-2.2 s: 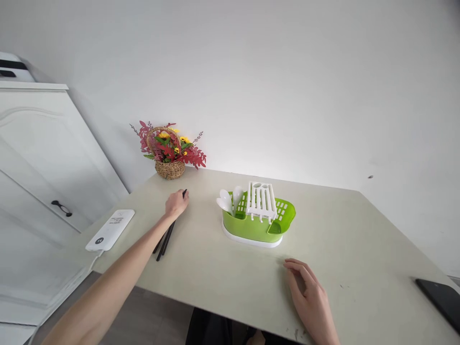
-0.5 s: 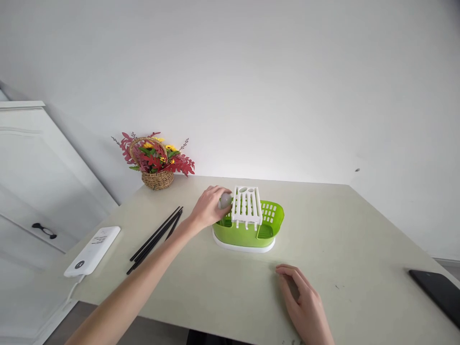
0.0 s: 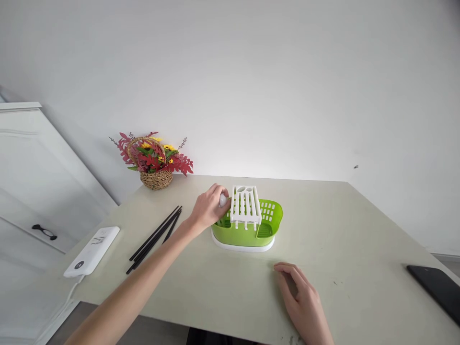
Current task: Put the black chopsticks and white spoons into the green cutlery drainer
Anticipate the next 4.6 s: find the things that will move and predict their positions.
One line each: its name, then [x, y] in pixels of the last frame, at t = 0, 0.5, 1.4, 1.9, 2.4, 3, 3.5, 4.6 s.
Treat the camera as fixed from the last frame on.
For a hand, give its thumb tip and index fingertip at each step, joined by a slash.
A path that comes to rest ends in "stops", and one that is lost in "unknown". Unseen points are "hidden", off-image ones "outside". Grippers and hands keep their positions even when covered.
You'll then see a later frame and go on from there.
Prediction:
bunch of white spoons: [223, 200] [223, 199] [212, 195] [184, 178] [172, 220] [177, 234] [181, 236] [181, 251]
left hand: [228, 200]/[227, 198] [227, 200]/[230, 197] [218, 167]/[214, 175] [176, 150]/[172, 158] [183, 193]/[178, 198] [194, 211]/[190, 217] [195, 212]/[191, 221] [200, 214]/[199, 210]

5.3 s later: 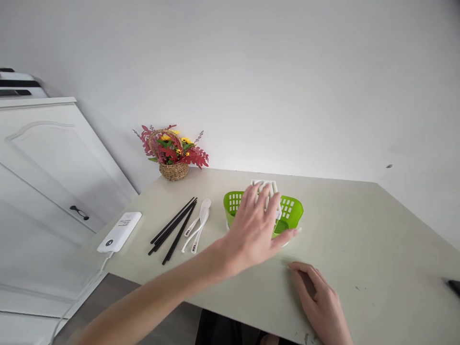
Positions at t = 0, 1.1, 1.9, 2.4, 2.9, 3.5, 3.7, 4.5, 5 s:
bunch of black chopsticks: [175, 227] [175, 227] [175, 227] [175, 227] [175, 227] [175, 227] [175, 227] [175, 227] [164, 227]
green cutlery drainer: [263, 212] [210, 179] stops
left hand: [294, 224]/[283, 194] [217, 181]/[218, 165] [247, 264]/[242, 279] [244, 270]/[240, 281] [243, 279]/[245, 280] [217, 285]/[216, 294] [197, 282]/[197, 289] [166, 261]/[152, 246] [174, 245]/[163, 227]

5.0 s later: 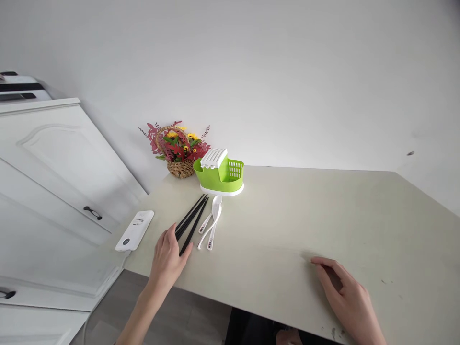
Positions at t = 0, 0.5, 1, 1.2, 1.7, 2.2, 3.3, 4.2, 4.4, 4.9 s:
bunch of black chopsticks: [189, 223] [190, 219] [189, 221] [189, 221] [189, 221] [189, 220] [179, 218] [261, 229] [264, 230] [269, 232]
left hand: [189, 241]/[176, 223] [187, 230]/[182, 218] [184, 231]/[181, 226] [184, 231]/[181, 226] [183, 232]/[182, 227] [183, 232]/[183, 226] [174, 227]/[175, 225] [261, 237]/[256, 241] [259, 242]/[258, 238] [251, 259]/[262, 242]

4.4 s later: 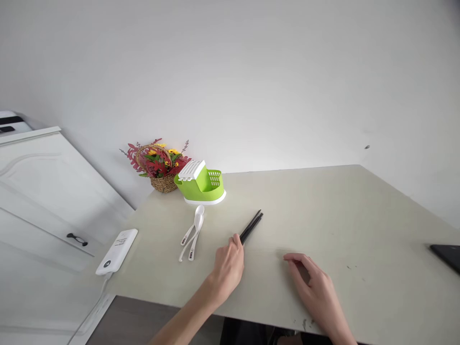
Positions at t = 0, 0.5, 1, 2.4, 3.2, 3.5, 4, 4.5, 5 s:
bunch of white spoons: [194, 231] [194, 231] [194, 231] [206, 225] [274, 240] [275, 242] [282, 244] [280, 239] [278, 240]
left hand: [237, 249]/[238, 245] [230, 267]/[241, 249] [238, 256]/[235, 243] [205, 232]/[205, 245] [274, 243]/[276, 263] [273, 241]/[277, 264] [247, 225]/[252, 233] [261, 237]/[267, 244] [267, 241]/[269, 248]
right hand: [290, 263]/[285, 261] [290, 262]/[283, 262] [290, 262]/[283, 262] [286, 259]/[283, 262] [278, 228]/[270, 235] [282, 230]/[273, 235] [290, 230]/[282, 234] [290, 230]/[283, 233] [297, 227]/[281, 231]

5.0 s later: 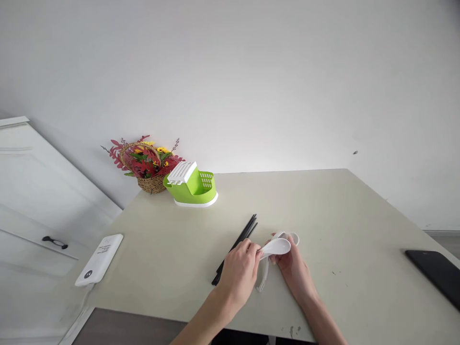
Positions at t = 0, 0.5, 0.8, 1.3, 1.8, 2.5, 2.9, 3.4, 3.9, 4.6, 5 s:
bunch of black chopsticks: [237, 245] [237, 245] [237, 245] [237, 245] [237, 245] [237, 245] [237, 245] [237, 245] [235, 249] [238, 253] [237, 255]
bunch of white spoons: [270, 250] [274, 248] [273, 252] [275, 256] [274, 252] [276, 246] [278, 247] [272, 250] [267, 249] stops
left hand: [259, 252]/[261, 258] [267, 251]/[268, 254] [262, 241]/[262, 242] [265, 245]/[275, 263] [256, 240]/[258, 251] [266, 249]/[265, 257] [269, 251]/[268, 257] [259, 267]/[261, 258] [235, 264]/[235, 249] [235, 267]/[235, 257] [201, 201]/[196, 193]
right hand: [289, 237]/[273, 240] [286, 238]/[272, 241] [283, 240]/[273, 241] [290, 237]/[274, 239] [287, 237]/[273, 239] [298, 235]/[280, 239] [290, 236]/[276, 239] [281, 237]/[269, 249] [273, 227]/[269, 242] [268, 228]/[269, 225] [268, 231]/[270, 221]

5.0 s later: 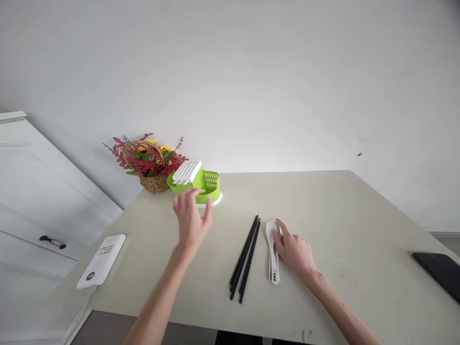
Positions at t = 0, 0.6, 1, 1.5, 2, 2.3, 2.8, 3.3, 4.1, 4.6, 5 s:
bunch of black chopsticks: [246, 256] [246, 256] [246, 256] [246, 256] [246, 256] [244, 257] [243, 254] [237, 249] [233, 252] [225, 243] [223, 235]
green cutlery drainer: [195, 184] [208, 186] [250, 186] [259, 187] stops
left hand: [209, 201]/[204, 192] [212, 177]/[208, 168] [264, 178]/[257, 167] [235, 205]/[231, 189] [225, 255]/[226, 238] [237, 276]/[237, 252] [239, 278]/[243, 251] [228, 266]/[233, 247] [225, 267]/[228, 257] [211, 264]/[219, 252] [206, 254]/[215, 248]
right hand: [275, 232]/[276, 221] [293, 233]/[292, 227] [294, 232]/[293, 229] [295, 233]/[293, 230] [293, 236]/[290, 235] [293, 236]/[290, 236] [294, 236]/[290, 237] [293, 237]/[290, 237] stops

